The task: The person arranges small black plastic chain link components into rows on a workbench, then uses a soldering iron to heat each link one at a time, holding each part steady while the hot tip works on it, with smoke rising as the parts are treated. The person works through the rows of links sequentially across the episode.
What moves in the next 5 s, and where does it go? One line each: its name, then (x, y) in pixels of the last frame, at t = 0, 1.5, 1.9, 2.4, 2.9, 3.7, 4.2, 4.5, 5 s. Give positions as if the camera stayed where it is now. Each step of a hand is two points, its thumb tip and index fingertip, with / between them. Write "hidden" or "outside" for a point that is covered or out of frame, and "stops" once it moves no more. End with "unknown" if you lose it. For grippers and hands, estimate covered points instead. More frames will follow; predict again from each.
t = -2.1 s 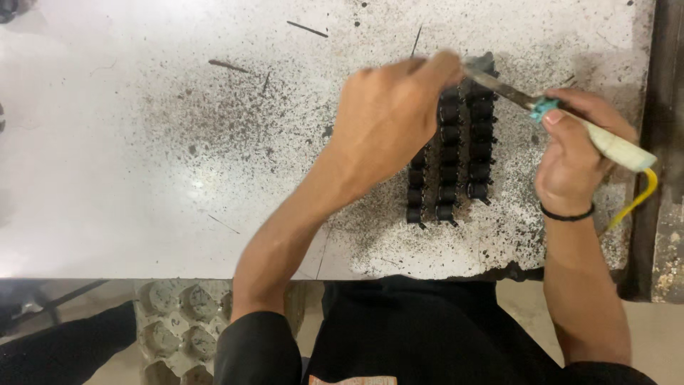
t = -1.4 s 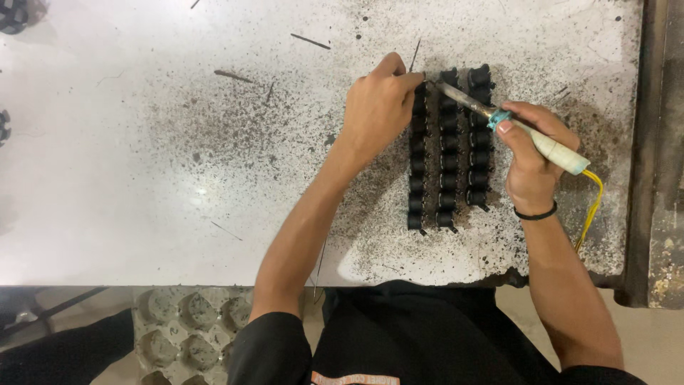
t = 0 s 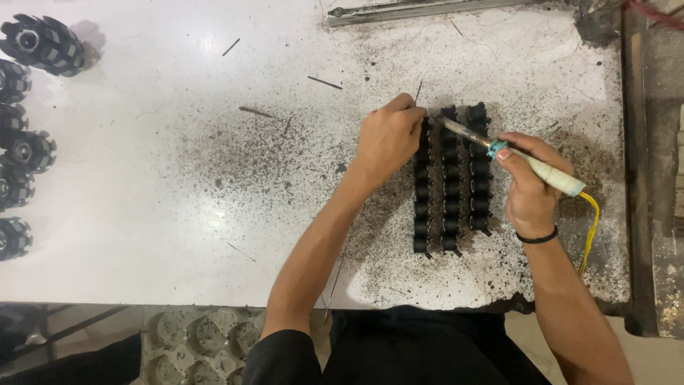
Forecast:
cream soldering iron with teal collar and yellow cord: (504, 152) (532, 153) (531, 151) (531, 151) (534, 151) (534, 175) stops
thin solder wire: (426, 114) (450, 114) (453, 111) (453, 112) (453, 111) (452, 132) stops
left hand: (418, 119)/(423, 117) (434, 122)/(444, 116) (444, 113)/(448, 113) (442, 118)/(444, 117) (445, 115)/(447, 116) (438, 137)/(446, 131) (446, 135)/(449, 132) stops
right hand: (505, 152)/(506, 136) (532, 149)/(533, 137) (533, 145)/(530, 133) (537, 144)/(533, 135) (538, 144)/(536, 133) (537, 169)/(533, 161) (539, 167)/(535, 155) (547, 164)/(539, 158) (548, 168)/(539, 160)

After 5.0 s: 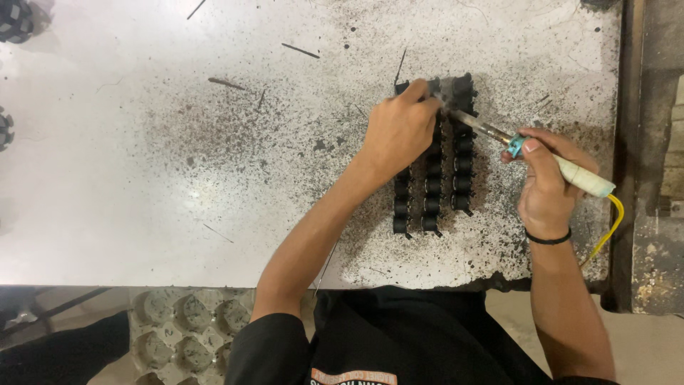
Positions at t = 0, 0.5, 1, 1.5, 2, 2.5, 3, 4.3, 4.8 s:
cream soldering iron with teal collar and yellow cord: (524, 149) (521, 148) (525, 172) (526, 166) (526, 169) (526, 164) (559, 166) (524, 193) (526, 192)
thin solder wire: (441, 105) (442, 102) (439, 122) (442, 123) (441, 126) (442, 121) (441, 123) (441, 147) (440, 144)
left hand: (429, 112)/(435, 107) (426, 110)/(428, 107) (424, 129)/(434, 120) (426, 129)/(432, 126) (430, 136)/(434, 131) (428, 128)/(434, 123) (427, 132)/(431, 128) (429, 150)/(436, 146) (431, 151)/(435, 148)
right hand: (535, 143)/(527, 135) (527, 144)/(521, 136) (534, 168)/(527, 160) (536, 161)/(527, 151) (537, 165)/(528, 154) (536, 160)/(526, 155) (573, 163)/(567, 154) (534, 189)/(528, 177) (537, 190)/(532, 177)

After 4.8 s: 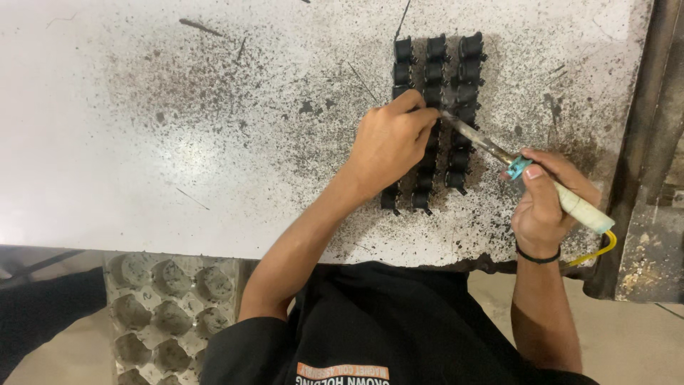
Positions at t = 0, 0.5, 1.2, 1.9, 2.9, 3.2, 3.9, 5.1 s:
cream soldering iron with teal collar and yellow cord: (525, 171) (528, 170) (520, 202) (526, 198) (521, 203) (521, 204) (520, 228) (525, 226)
thin solder wire: (440, 113) (441, 112) (439, 138) (448, 135) (442, 135) (445, 132) (434, 161) (442, 162)
left hand: (430, 120)/(434, 117) (428, 120)/(433, 117) (416, 146)/(431, 138) (423, 149)/(429, 145) (430, 141)/(434, 138) (433, 139)/(433, 136) (408, 173)/(429, 158) (421, 177)/(432, 161)
right hand: (537, 169)/(533, 156) (539, 170)/(536, 155) (530, 199)/(527, 188) (539, 196)/(533, 182) (533, 204)/(528, 190) (533, 200)/(530, 187) (530, 230)/(528, 216) (540, 221)/(527, 212)

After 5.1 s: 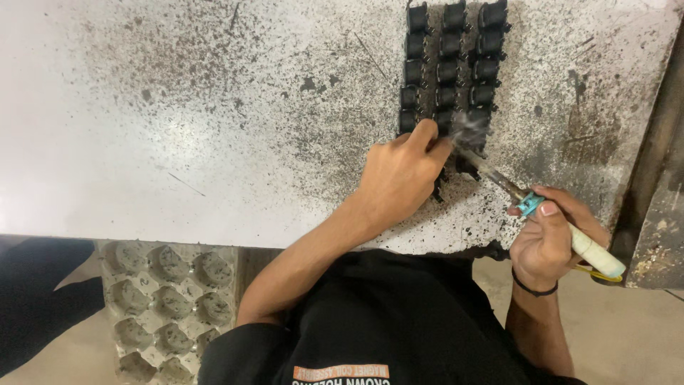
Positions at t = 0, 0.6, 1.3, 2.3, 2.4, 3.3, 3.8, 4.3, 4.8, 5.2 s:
cream soldering iron with teal collar and yellow cord: (537, 211) (538, 211) (527, 212) (521, 236) (524, 236) (525, 238) (530, 237) (515, 245) (521, 262) (518, 262)
thin solder wire: (452, 143) (449, 140) (447, 140) (442, 165) (443, 164) (447, 165) (448, 165) (452, 163) (438, 189) (445, 189)
left hand: (430, 159)/(442, 142) (427, 152)/(445, 140) (428, 156)/(438, 144) (421, 179)/(434, 165) (424, 176)/(436, 164) (427, 183)/(439, 166) (428, 181)/(439, 166) (428, 181)/(438, 166) (412, 202)/(432, 187) (422, 205)/(429, 194)
right hand: (552, 206)/(539, 197) (550, 211)/(552, 203) (543, 214)/(542, 200) (536, 237)/(536, 220) (536, 237)/(534, 221) (540, 239)/(537, 225) (546, 240)/(545, 226) (523, 244)/(524, 225) (537, 265)/(533, 247) (531, 262)/(529, 245)

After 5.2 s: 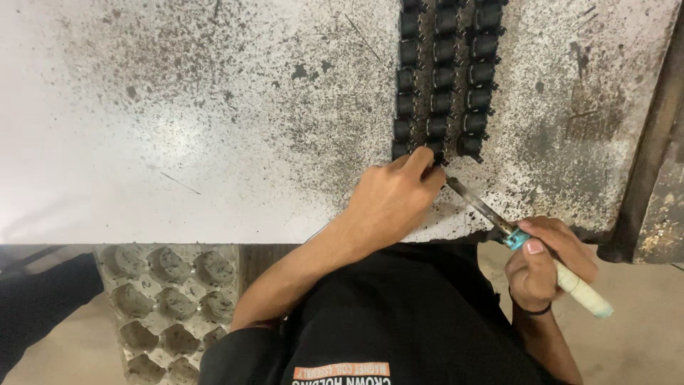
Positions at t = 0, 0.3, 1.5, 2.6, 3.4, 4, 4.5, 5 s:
cream soldering iron with teal collar and yellow cord: (522, 243) (527, 239) (523, 238) (598, 237) outside hidden hidden hidden
soldering iron with blue and cream handle: hidden hidden hidden hidden outside hidden hidden (525, 112)
thin solder wire: (445, 173) (442, 173) (442, 170) (430, 167) hidden hidden hidden (500, 167)
left hand: (422, 190)/(429, 179) (422, 192)/(431, 172) (422, 186)/(432, 169) (404, 180)/(420, 165) (319, 204)/(337, 208) (237, 380)/outside (455, 227)/(467, 224) (518, 182)/(525, 175)
right hand: (536, 243)/(532, 226) (544, 237)/(530, 225) (534, 240)/(529, 224) (618, 239)/(611, 228) outside (637, 139)/(642, 132) (613, 76)/(606, 65) (594, 82)/(583, 69)

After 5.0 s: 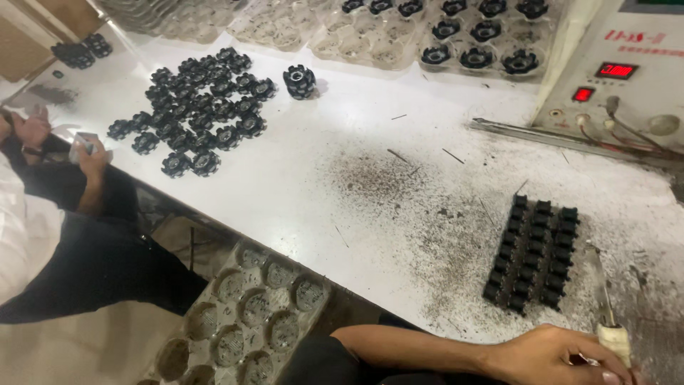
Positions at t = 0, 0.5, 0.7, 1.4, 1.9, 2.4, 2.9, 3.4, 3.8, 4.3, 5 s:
soldering iron with blue and cream handle: (612, 337) (628, 306) (661, 299) (681, 316) (658, 315) (657, 311) (657, 314) (660, 314) (656, 314) (660, 313) (651, 334)
thin solder wire: (586, 359) (552, 276) (537, 239) (575, 221) (572, 233) (572, 237) (574, 239) (570, 234) (572, 237) (569, 237) (569, 248)
left hand: (604, 378)/(612, 379) (596, 329)/(607, 335) (508, 239)/(526, 242) (559, 226)/(567, 223) (555, 241)/(567, 236) (561, 238)/(563, 240) (559, 242)/(569, 238) (561, 239)/(563, 239) (562, 238)/(564, 237) (564, 238)/(561, 237) (552, 251)/(564, 249)
right hand: (675, 330)/(664, 318) (656, 281)/(643, 270) (663, 278)/(649, 266) outside (658, 313)/(661, 299) (657, 311)/(660, 297) (657, 311)/(659, 302) (663, 314)/(661, 302) (657, 314)/(658, 303) (661, 312)/(661, 300) (655, 337)/(657, 326)

